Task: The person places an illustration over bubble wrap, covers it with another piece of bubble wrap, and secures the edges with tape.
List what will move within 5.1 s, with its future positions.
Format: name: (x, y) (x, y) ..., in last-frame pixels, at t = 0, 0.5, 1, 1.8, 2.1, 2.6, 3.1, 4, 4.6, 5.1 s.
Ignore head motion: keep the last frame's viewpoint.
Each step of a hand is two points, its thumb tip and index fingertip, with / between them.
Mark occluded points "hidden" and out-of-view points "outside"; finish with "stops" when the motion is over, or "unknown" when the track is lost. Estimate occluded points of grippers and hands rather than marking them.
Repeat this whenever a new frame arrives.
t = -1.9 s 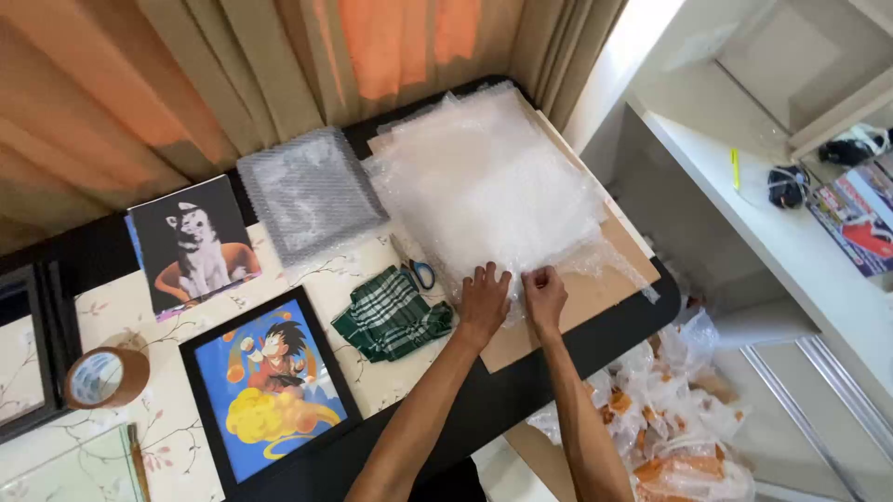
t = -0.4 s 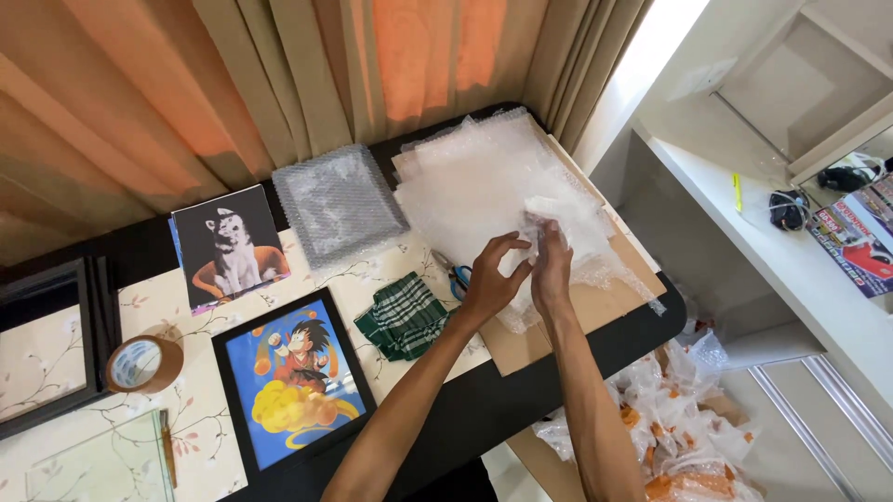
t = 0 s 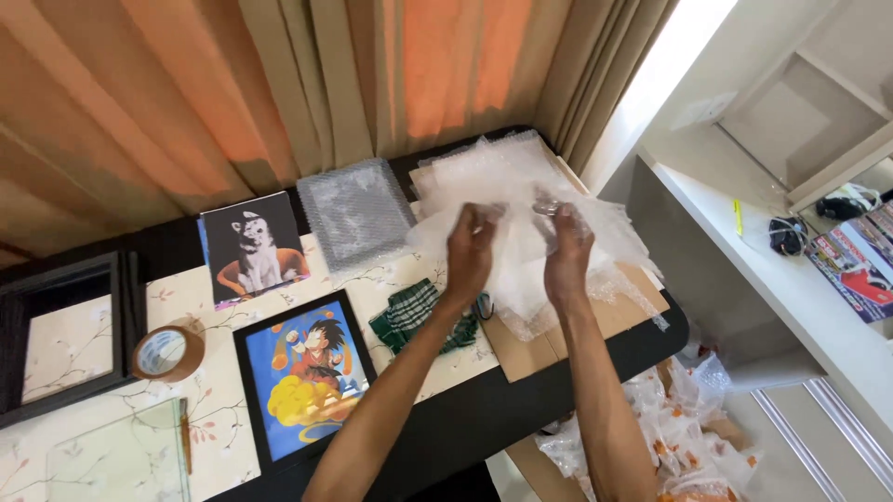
long clear bubble wrap sheet: (516, 251) (374, 279) (331, 352) (350, 379) (346, 377) (345, 390) stops
black-framed cartoon illustration: (307, 379) (307, 379) (307, 379) (307, 379) (307, 379) (307, 379) (315, 377) (288, 346) (236, 261) (192, 259)
left hand: (500, 210)/(498, 219) (97, 225)/(101, 232) (36, 385)/(41, 389) (106, 407)/(113, 397) (99, 410)/(109, 402) (203, 334)/(207, 321) (243, 321)/(233, 325) (198, 296)/(207, 302) (146, 252)/(171, 257) (94, 239)/(126, 242)
right hand: (562, 200)/(550, 199) (585, 213)/(595, 205) (539, 287)/(530, 268) (526, 316)/(539, 313) (520, 307)/(528, 310) (393, 284)/(391, 273) (335, 291)/(342, 283) (313, 260)/(313, 267) (298, 176)/(300, 183) (238, 216)/(253, 218)

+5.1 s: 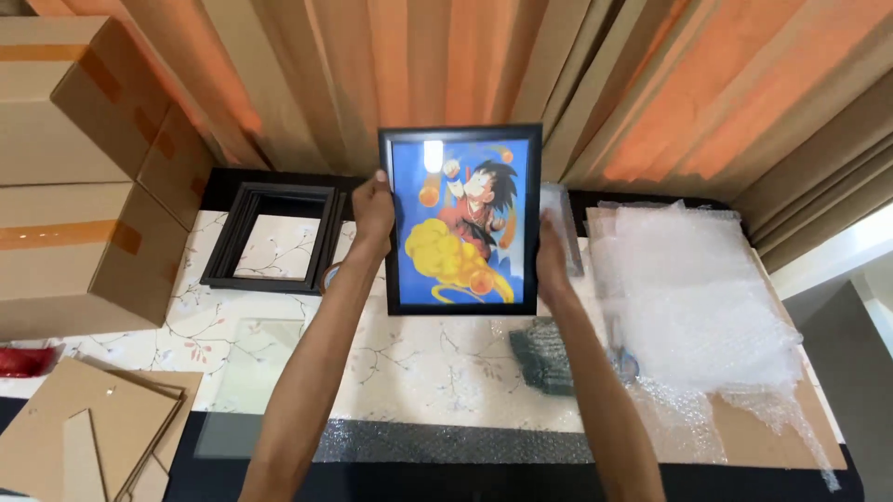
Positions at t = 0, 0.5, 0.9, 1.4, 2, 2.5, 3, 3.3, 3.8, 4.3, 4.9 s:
long clear bubble wrap sheet: (481, 383) (481, 383) (469, 387) (465, 385) (449, 370) (464, 371) stops
black-framed cartoon illustration: (460, 220) (461, 331) (460, 372) (476, 357) (538, 369) (452, 372) (459, 348) (455, 355) (447, 370) stops
left hand: (380, 178)/(392, 187) (395, 279)/(401, 285) (310, 342)/(297, 334) (307, 344)/(299, 345) (293, 335)/(288, 335) (292, 332)/(286, 335) (288, 327)/(284, 329) (287, 322)/(285, 323) (294, 327)/(292, 329) stops
right hand: (543, 201)/(524, 206) (522, 317)/(505, 330) (522, 359)/(506, 385) (539, 350)/(519, 365) (614, 359)/(596, 377) (503, 354)/(495, 372) (512, 331)/(507, 362) (514, 337)/(509, 366) (500, 345)/(493, 380) (504, 350)/(498, 379) (506, 356)/(507, 365)

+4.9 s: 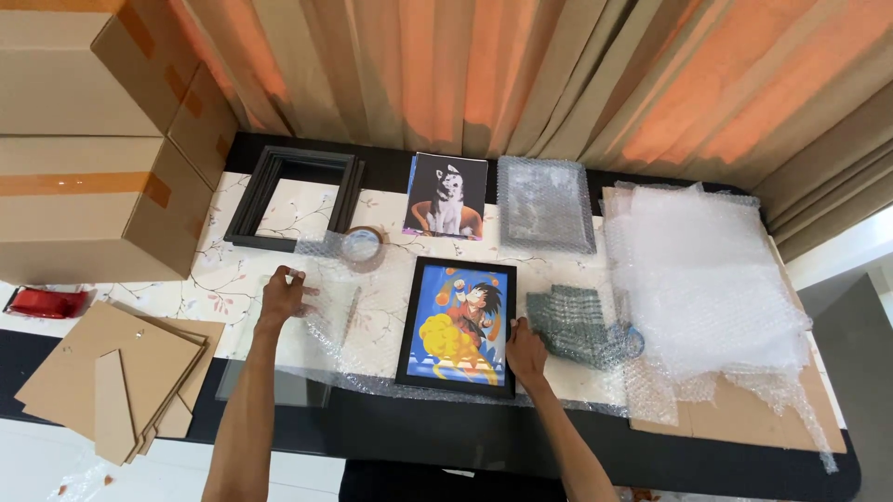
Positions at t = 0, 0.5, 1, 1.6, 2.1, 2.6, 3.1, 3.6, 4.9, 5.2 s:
long clear bubble wrap sheet: (469, 329) (468, 332) (465, 331) (488, 337) (483, 336) (479, 339) (475, 338) (471, 338) stops
left hand: (315, 275)/(309, 278) (314, 276)/(307, 279) (307, 268)/(304, 268) (452, 267)/(456, 257) (456, 289)/(462, 279) (407, 334)/(401, 316) (395, 325)/(393, 313) (392, 329)/(390, 331) (398, 317)/(389, 316) (401, 314)/(394, 321)
right hand: (514, 321)/(515, 331) (512, 323)/(512, 332) (508, 331)/(513, 338) (443, 309)/(449, 302) (493, 357)/(491, 349) (513, 342)/(517, 346) (499, 342)/(505, 341) (497, 338)/(504, 339) (504, 331)/(506, 333) (504, 330)/(506, 335)

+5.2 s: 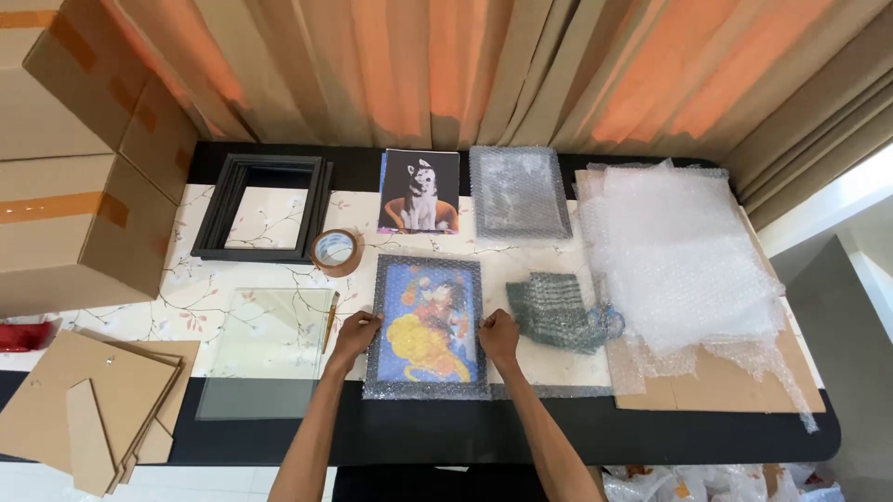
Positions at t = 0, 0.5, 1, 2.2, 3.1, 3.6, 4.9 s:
long clear bubble wrap sheet: (452, 329) (437, 324) (429, 327) (494, 324) (475, 336) (436, 339) (438, 335)
black-framed cartoon illustration: (427, 325) (409, 313) (407, 304) (487, 322) (470, 335) (432, 339) (433, 341)
left hand: (382, 314)/(376, 321) (374, 293)/(366, 302) (399, 284)/(386, 288) (485, 303)/(491, 299) (424, 318)/(419, 315) (386, 319)/(376, 312) (428, 319)/(427, 295)
right hand: (488, 322)/(491, 326) (463, 324)/(466, 324) (443, 329)/(440, 328) (529, 314)/(537, 306) (520, 332)/(532, 314) (471, 333)/(486, 316) (461, 309)/(463, 282)

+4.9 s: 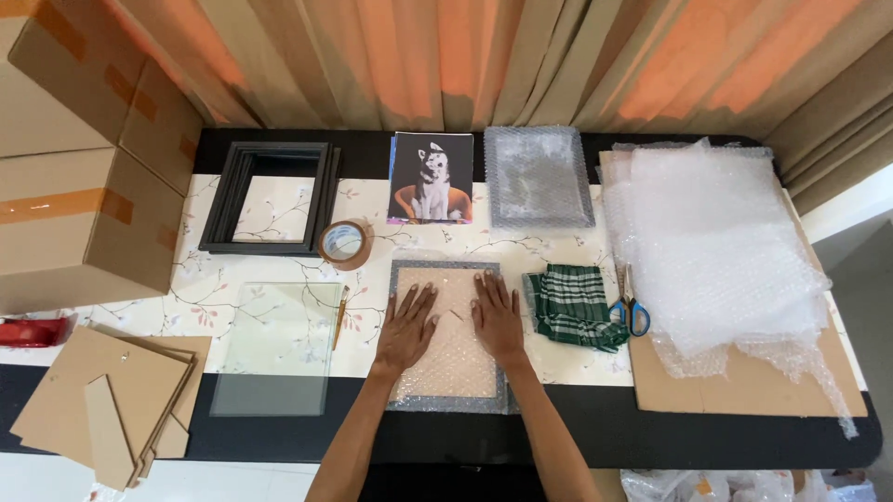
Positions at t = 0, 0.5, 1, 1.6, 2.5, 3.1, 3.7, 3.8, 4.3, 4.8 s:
brown tape roll: (345, 243) (345, 243) (345, 243) (341, 240) (464, 273) (466, 290) (472, 292) (473, 291) (475, 279) (474, 281)
left hand: (437, 319)/(436, 293) (437, 333)/(438, 305) (375, 308)/(382, 285) (354, 270)/(355, 251) (455, 289)/(458, 274) (455, 296)/(458, 279) (459, 300)/(457, 294) (458, 298)/(457, 294) (463, 291)/(463, 291) (458, 294)/(464, 290)
right hand: (472, 306)/(474, 278) (469, 361)/(471, 328) (474, 356)/(482, 325) (451, 322)/(447, 308) (473, 294)/(468, 290) (482, 312)/(475, 305) (466, 313)/(479, 316) (467, 312)/(477, 310) stops

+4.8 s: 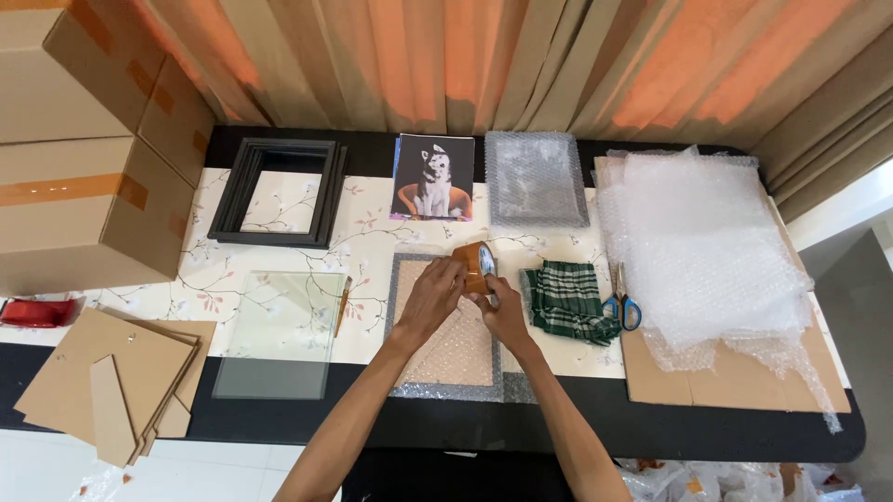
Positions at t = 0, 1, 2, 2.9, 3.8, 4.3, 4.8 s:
brown tape roll: (474, 268) (480, 274) (474, 289) (480, 310) (470, 303) (464, 287) (458, 279)
left hand: (460, 278)/(465, 274) (474, 288)/(475, 260) (465, 288)/(461, 278) (451, 281)/(447, 272) (462, 280)/(458, 278) (456, 266)/(452, 264) (454, 258)/(451, 255)
right hand: (469, 294)/(478, 291) (475, 297)/(480, 292) (471, 302)/(483, 308) (484, 325)/(481, 324) (479, 322)/(482, 318) (617, 309)/(625, 305) (616, 306)/(637, 292)

